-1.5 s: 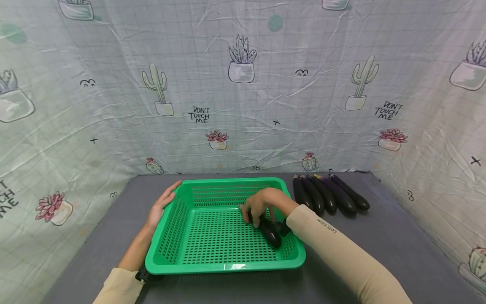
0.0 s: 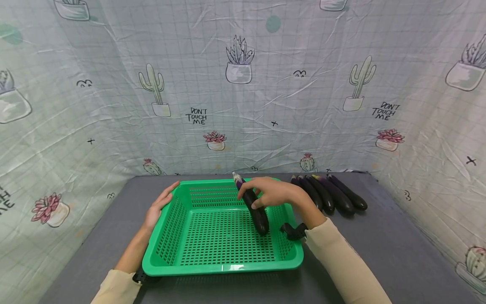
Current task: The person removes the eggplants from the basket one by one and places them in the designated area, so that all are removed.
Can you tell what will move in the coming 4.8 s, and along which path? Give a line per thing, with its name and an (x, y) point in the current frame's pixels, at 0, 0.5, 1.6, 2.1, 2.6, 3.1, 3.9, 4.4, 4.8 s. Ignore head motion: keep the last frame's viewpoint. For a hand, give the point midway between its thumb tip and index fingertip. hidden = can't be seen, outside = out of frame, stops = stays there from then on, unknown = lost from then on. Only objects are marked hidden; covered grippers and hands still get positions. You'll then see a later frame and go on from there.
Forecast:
long dark purple eggplant: (253, 205) (260, 196) (291, 179) (305, 174) (313, 170) (333, 165) (359, 171) (369, 174) (365, 180)
right hand: (243, 206) (251, 196) (288, 178) (300, 174) (308, 173) (328, 167) (355, 172) (366, 177) (367, 182)

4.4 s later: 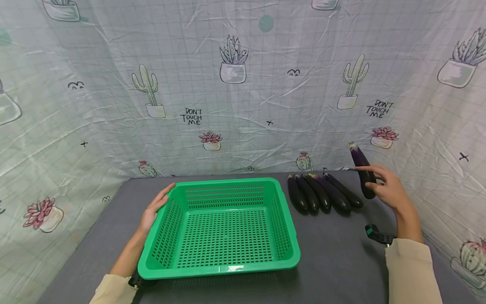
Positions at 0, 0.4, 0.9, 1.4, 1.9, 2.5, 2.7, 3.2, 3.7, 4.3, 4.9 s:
long dark purple eggplant: (364, 171) (360, 178) (359, 183) (358, 187) (355, 189) (355, 189) (355, 189) (355, 189) (357, 191) (357, 191) hidden
right hand: (361, 175) (362, 180) (364, 183) (362, 186) (359, 188) (359, 189) (360, 189) (359, 188) (363, 181) (352, 166) (327, 165)

